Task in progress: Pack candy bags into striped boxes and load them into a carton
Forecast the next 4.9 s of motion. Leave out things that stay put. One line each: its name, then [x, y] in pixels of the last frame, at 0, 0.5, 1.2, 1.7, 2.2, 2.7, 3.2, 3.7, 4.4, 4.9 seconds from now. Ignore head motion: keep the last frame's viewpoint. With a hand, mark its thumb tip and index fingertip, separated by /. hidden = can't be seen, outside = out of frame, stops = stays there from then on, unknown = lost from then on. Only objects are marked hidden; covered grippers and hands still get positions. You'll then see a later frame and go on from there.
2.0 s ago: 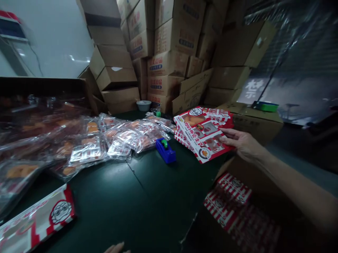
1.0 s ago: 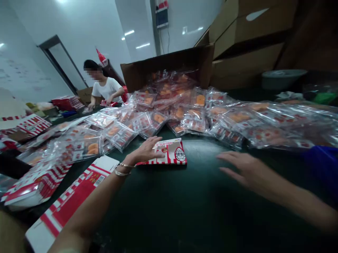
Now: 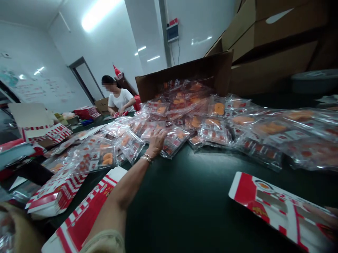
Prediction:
red-and-white striped candy box: [272, 225] outside outside outside outside outside hidden hidden hidden hidden
clear bag of candy: [154, 133] [185, 196] outside [204, 239] outside outside hidden hidden hidden hidden
left hand: [166, 139]/[169, 135] [167, 183]/[173, 178] outside/[215, 229] outside/[243, 237] [215, 224]/[224, 220] [202, 238]/[194, 220] [222, 244]/[217, 224] outside/[196, 223] outside outside

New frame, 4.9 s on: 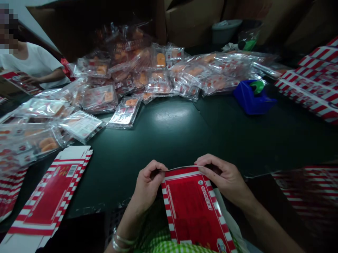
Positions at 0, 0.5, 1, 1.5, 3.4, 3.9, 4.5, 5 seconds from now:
red-and-white striped candy box: [194, 211] [198, 208] [197, 202] [198, 198] hidden hidden [204, 187] [181, 141]
left hand: [166, 172]/[167, 173] [180, 168]/[180, 172] [177, 164]/[177, 169] [171, 165]/[171, 166] unknown
right hand: [200, 165]/[198, 167] [197, 164]/[196, 164] [197, 161]/[198, 165] [206, 167]/[198, 164] [261, 94]/[262, 97] [270, 97]/[263, 100] [253, 106]/[249, 109] [211, 150]/[206, 165]

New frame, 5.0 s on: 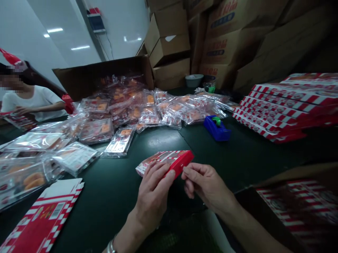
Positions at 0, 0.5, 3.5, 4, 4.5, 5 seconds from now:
red-and-white striped candy box: [165, 164] [180, 175] hidden hidden hidden hidden
red-and-white striped box blank: [42, 219] [42, 219] [159, 180] [160, 187] [170, 184] [174, 168]
left hand: [167, 179]/[177, 172] [167, 189]/[176, 179] [137, 176]/[129, 161] [138, 171]/[141, 171] [151, 182]/[146, 168] [155, 176]/[155, 168]

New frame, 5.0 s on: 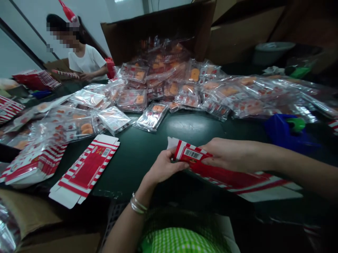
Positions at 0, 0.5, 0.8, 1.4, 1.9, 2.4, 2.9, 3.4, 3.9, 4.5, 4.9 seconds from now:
red-and-white striped box blank: [227, 171] [210, 175] [218, 175] [205, 174] [208, 183] [209, 184] [207, 184] [210, 191] [212, 196] [209, 206] [212, 209]
left hand: [188, 164]/[188, 155] [188, 171]/[193, 169] [170, 151]/[168, 145] [200, 161]/[192, 152] [188, 164]/[180, 149] [192, 174]/[180, 158] [194, 162]/[183, 148] [194, 154]/[192, 152] [196, 153]/[192, 153] [198, 159]/[194, 161] [206, 164]/[204, 163]
right hand: [201, 160]/[208, 166] [199, 167]/[189, 155] [209, 154]/[201, 149] [220, 158]/[207, 146] [218, 165]/[212, 154] [225, 165]/[218, 156] [229, 184]/[216, 166] [229, 168]/[220, 160] [229, 163]/[227, 161] [217, 167]/[217, 169] [226, 173]/[220, 174]

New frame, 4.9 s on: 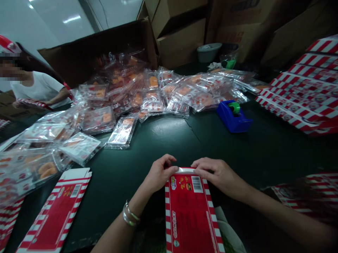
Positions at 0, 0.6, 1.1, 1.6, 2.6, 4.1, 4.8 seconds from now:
red-and-white striped box blank: [190, 212] [192, 209] [195, 211] [193, 213] [190, 196] [183, 170] [171, 154]
left hand: [176, 167]/[176, 166] [180, 167]/[181, 164] [178, 174]/[176, 162] [177, 171]/[174, 169] [181, 168]/[177, 173] [166, 148]/[166, 145] [178, 180]/[197, 184]
right hand: [193, 170]/[191, 172] [196, 168]/[197, 169] [192, 166]/[198, 171] [198, 162]/[193, 165] [240, 125]/[256, 115] [249, 115]/[252, 123] [200, 165]/[187, 151]

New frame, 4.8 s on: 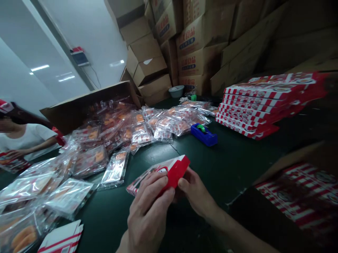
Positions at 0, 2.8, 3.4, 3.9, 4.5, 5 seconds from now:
red-and-white striped box blank: [158, 177] [111, 171] stops
red-and-white striped box blank: [62, 239] outside [181, 198] [174, 201] [170, 202] [173, 205]
left hand: [164, 195]/[174, 193] outside/[12, 252] [147, 197]/[144, 187] [133, 197]/[133, 195] [158, 197]/[150, 188] [157, 199]/[153, 190]
right hand: [176, 180]/[170, 172] [141, 194]/[139, 191] [154, 192]/[155, 198] [161, 187]/[160, 175] [169, 181]/[164, 173] [169, 184]/[163, 183]

